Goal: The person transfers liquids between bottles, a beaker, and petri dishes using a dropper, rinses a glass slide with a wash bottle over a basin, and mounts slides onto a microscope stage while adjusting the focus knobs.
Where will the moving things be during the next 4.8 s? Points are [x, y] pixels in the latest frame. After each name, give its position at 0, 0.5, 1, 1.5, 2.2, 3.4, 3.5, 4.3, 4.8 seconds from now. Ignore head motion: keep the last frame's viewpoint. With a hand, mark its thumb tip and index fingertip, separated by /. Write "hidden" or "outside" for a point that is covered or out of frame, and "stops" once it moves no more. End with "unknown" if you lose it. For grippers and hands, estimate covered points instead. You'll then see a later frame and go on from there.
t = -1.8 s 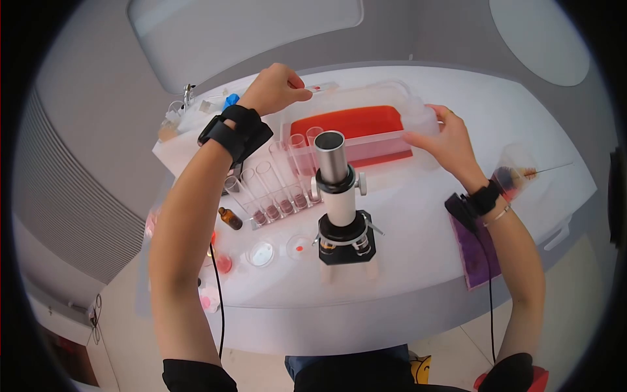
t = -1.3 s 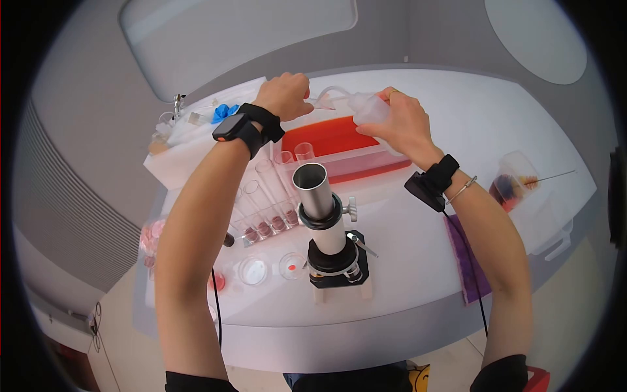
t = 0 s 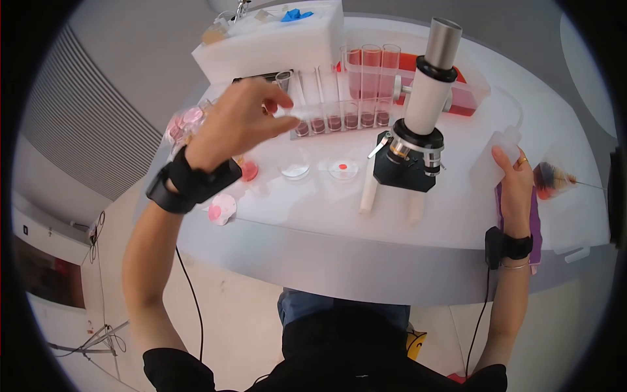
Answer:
translucent plastic wash bottle: [498, 155] [499, 162] [495, 163] [492, 163] [484, 69] [501, 117] [507, 137] [504, 163] [501, 162]
glass microscope slide: [304, 112] [292, 168] hidden hidden [296, 167] stops
glass microscope slide: [343, 167] [343, 167] [342, 166] [341, 156] [410, 25] [384, 11] [373, 19] [342, 161] [346, 165]
left hand: [291, 120]/[280, 107] [282, 170]/[276, 158] [320, 176]/[322, 155] [317, 166]/[318, 150] [392, 26]/[383, 18] [364, 3]/outside [349, 20]/[347, 5] [322, 172]/[322, 153] [292, 170]/[288, 151]
right hand: [496, 149]/[497, 138] [496, 156]/[496, 142] [492, 158]/[494, 144] [487, 160]/[491, 144] [469, 73]/[482, 68] [488, 119]/[500, 108] [494, 137]/[508, 125] [493, 163]/[507, 149] [492, 161]/[506, 148]

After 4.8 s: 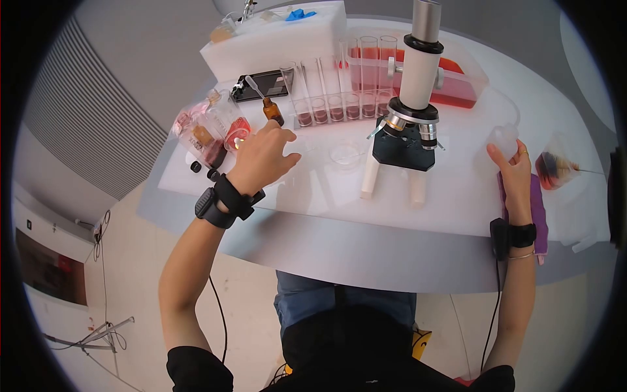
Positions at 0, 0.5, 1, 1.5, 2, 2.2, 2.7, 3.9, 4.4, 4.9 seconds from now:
glass microscope slide: [299, 150] [329, 136] [407, 148] [403, 144] [405, 139] [405, 139] [405, 139] stops
left hand: [294, 156]/[290, 138] [312, 148]/[305, 133] [390, 153]/[385, 132] [376, 169]/[381, 145] [379, 165]/[383, 137] [378, 165]/[382, 138] [375, 168]/[382, 138] [394, 73]/[395, 61] [398, 78]/[398, 64] [391, 69]/[395, 53]
right hand: [492, 145]/[505, 135] [491, 146]/[512, 134] [519, 143]/[545, 127] [441, 193]/[437, 189] [436, 189]/[435, 185] [438, 193]/[433, 187] [434, 192]/[430, 186] [443, 76]/[434, 67] [441, 82]/[438, 67] [440, 81]/[441, 59]

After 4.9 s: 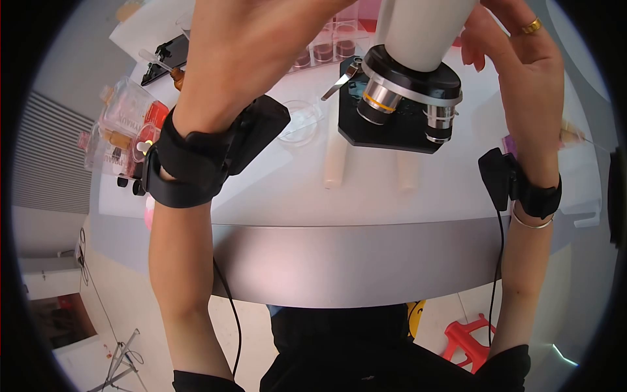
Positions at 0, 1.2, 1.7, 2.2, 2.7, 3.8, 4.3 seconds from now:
left hand: outside [364, 23]/[363, 15] [373, 33]/[371, 27] [382, 52]/[376, 45] [384, 54]/[375, 50] [380, 7]/[361, 9] outside
right hand: [461, 9]/outside [474, 35]/[466, 18] [502, 56]/[493, 41] [509, 99]/[498, 78] [497, 103]/[484, 81] [501, 42]/[483, 25] outside

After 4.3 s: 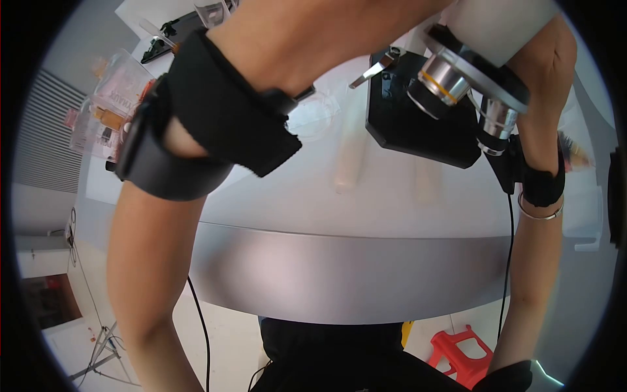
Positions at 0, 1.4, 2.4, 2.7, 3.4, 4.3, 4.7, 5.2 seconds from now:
glass microscope slide: [400, 90] [400, 90] [350, 119] [219, 108] [240, 98] [243, 91] [247, 85] [247, 85]
glass microscope slide: [312, 114] [312, 114] [312, 114] [312, 114] [312, 114] [395, 79] [416, 81] [431, 78]
left hand: outside outside [299, 139]/[331, 128] [183, 134]/[186, 121] [209, 125]/[221, 102] [313, 91]/[348, 65] [336, 127]/[389, 85] [338, 117]/[387, 82]

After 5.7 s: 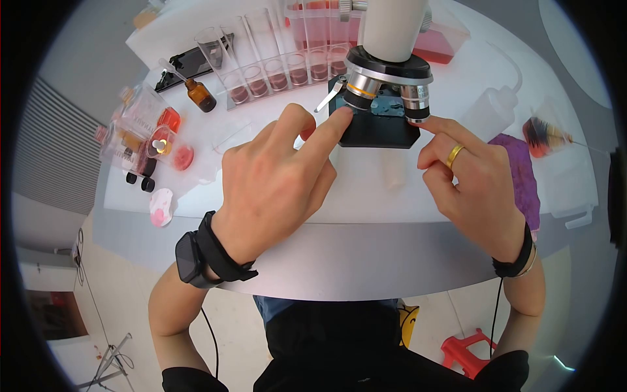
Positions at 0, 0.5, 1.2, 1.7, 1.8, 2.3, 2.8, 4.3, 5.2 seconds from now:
left hand: [306, 150]/[342, 117] [329, 0]/outside [344, 8]/outside [354, 6]/outside [355, 1]/outside [350, 5]/outside outside [317, 29]/[317, 26] [317, 51]/[314, 43]
right hand: [432, 160]/[438, 163] [453, 7]/outside [415, 1]/[399, 10] [418, 7]/[407, 17] [416, 6]/[407, 17] outside/[411, 11] [424, 5]/[409, 11] [420, 84]/[407, 83] [449, 86]/[433, 82]

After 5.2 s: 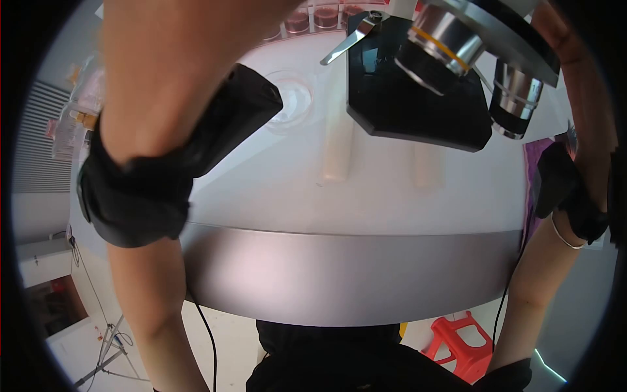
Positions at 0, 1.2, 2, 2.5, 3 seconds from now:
glass microscope slide: [379, 59] [379, 59] [379, 59] [379, 59] [457, 71]
right hand: [554, 84]/[523, 65] [567, 41]/[541, 23] unknown

